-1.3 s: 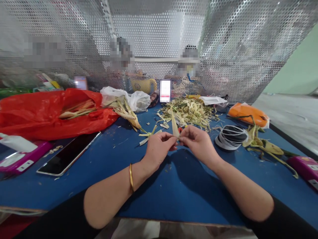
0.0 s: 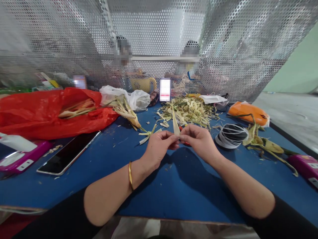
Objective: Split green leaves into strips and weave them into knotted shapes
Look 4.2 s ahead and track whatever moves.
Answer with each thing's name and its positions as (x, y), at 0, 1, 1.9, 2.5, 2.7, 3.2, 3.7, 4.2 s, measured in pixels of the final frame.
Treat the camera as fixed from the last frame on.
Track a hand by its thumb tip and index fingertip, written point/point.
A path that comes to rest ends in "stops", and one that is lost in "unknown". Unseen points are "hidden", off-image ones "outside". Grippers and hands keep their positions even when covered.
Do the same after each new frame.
pale green leaf strip: (176, 127) (176, 127) (174, 128) (178, 127) (178, 127) (181, 131) (180, 130) (177, 130)

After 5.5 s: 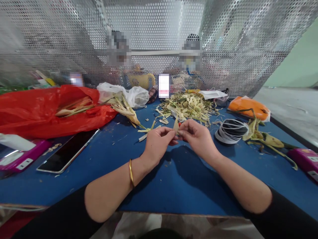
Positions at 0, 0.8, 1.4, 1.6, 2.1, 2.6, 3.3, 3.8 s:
pale green leaf strip: (176, 126) (177, 127) (182, 127) (182, 126) (175, 126) (172, 123) (166, 119) (171, 121)
scissors with red and yellow handles: (180, 126) (180, 126) (180, 126) (180, 126) (180, 126) (182, 128) (193, 145) (190, 150)
left hand: (177, 131)/(177, 134) (178, 132)/(178, 133) (178, 129)/(177, 133) (180, 128)/(178, 132) (173, 127)/(171, 129) (170, 125)/(170, 127) (165, 119)/(165, 120) (172, 122)/(170, 125)
right hand: (179, 131)/(180, 132) (178, 132)/(182, 134) (178, 132)/(182, 135) (178, 130)/(182, 133) (183, 128)/(183, 128) (190, 134)/(186, 125) (191, 153)/(192, 139) (187, 156)/(186, 140)

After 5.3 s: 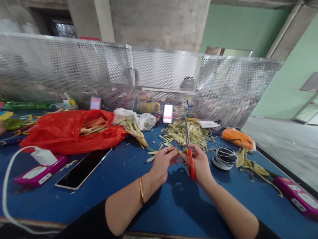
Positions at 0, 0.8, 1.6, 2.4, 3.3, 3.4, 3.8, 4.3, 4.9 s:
pale green leaf strip: (179, 152) (179, 153) (168, 141) (168, 141) (178, 152) (178, 152) (178, 153) stops
scissors with red and yellow handles: (189, 153) (192, 155) (186, 161) (189, 158) (183, 175) stops
left hand: (180, 151)/(177, 150) (181, 158)/(185, 158) (169, 143)/(170, 143) (170, 142)/(171, 143) (180, 152)/(178, 156) (180, 153)/(178, 157) (181, 154)/(179, 159) stops
right hand: (179, 153)/(185, 147) (183, 159)/(186, 150) (182, 164)/(180, 153) (185, 158)/(188, 153) (198, 161)/(196, 160) (197, 161)/(198, 162) (199, 151)/(199, 153) (184, 144)/(182, 146) (183, 134)/(180, 130)

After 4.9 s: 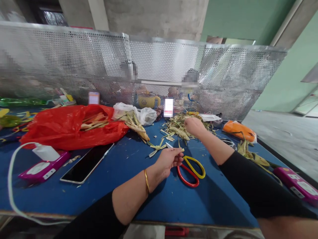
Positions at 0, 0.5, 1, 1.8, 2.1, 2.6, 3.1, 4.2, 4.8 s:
pale green leaf strip: (180, 147) (180, 147) (180, 146) (187, 160) (181, 149) (180, 146) (176, 145) (176, 145) (175, 142)
scissors with red and yellow handles: (187, 167) (187, 167) (187, 167) (187, 167) (187, 167) (187, 167) (187, 167) (222, 173) (191, 168)
black spool of white wire: (228, 143) (228, 143) (228, 143) (228, 143) (228, 143) (222, 154) hidden (226, 149) (226, 149)
left hand: (182, 149)/(182, 153) (180, 148)/(180, 152) (181, 147)/(180, 151) (189, 157)/(190, 163) (182, 150)/(183, 154) (179, 145)/(178, 149) (176, 143)/(176, 145) stops
right hand: (185, 127)/(182, 124) (193, 147)/(193, 148) (195, 148)/(194, 148) (185, 179)/(180, 178) (207, 149)/(218, 146) (218, 150)/(217, 142) (206, 151)/(206, 146) (222, 162)/(215, 171) (192, 172)/(195, 162)

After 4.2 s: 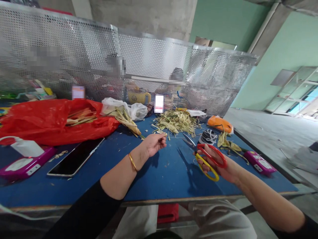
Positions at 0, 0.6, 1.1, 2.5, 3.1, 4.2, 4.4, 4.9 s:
pale green leaf strip: (166, 135) (165, 132) (168, 136) (171, 134) (171, 137) (175, 132) (173, 134) (173, 135)
scissors with red and yellow handles: (203, 154) (179, 156) (183, 161) stops
knotted leaf shape: (149, 139) (149, 139) (149, 139) (149, 139) (149, 139) (149, 139) (153, 139) (167, 140)
thin white wire piece: (196, 163) (196, 163) (196, 163) (190, 116) (187, 150) (177, 131) (176, 133) (174, 134)
left hand: (165, 134)/(165, 137) (166, 132)/(166, 135) (168, 133)/(168, 136) (173, 136)/(170, 140) (173, 138)/(171, 141) (153, 130)/(149, 130) (153, 140)/(151, 140) (166, 140)/(167, 140)
right hand: (203, 146)/(198, 155) (180, 159)/(182, 151) (195, 152)/(199, 152) (190, 127)/(185, 118) (188, 152)/(187, 155) (177, 133)/(178, 135) (175, 135)/(176, 136) (173, 136)/(174, 138)

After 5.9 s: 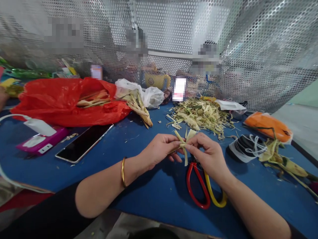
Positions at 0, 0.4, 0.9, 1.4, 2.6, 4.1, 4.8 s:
knotted leaf shape: (183, 145) (185, 145) (187, 145) (187, 144) (189, 151) (192, 152) (189, 155)
left hand: (185, 143)/(186, 147) (185, 143)/(187, 147) (186, 146)/(189, 148) (185, 143)/(185, 146) (186, 150)/(186, 156) (190, 151)/(185, 148) (191, 157)/(184, 154)

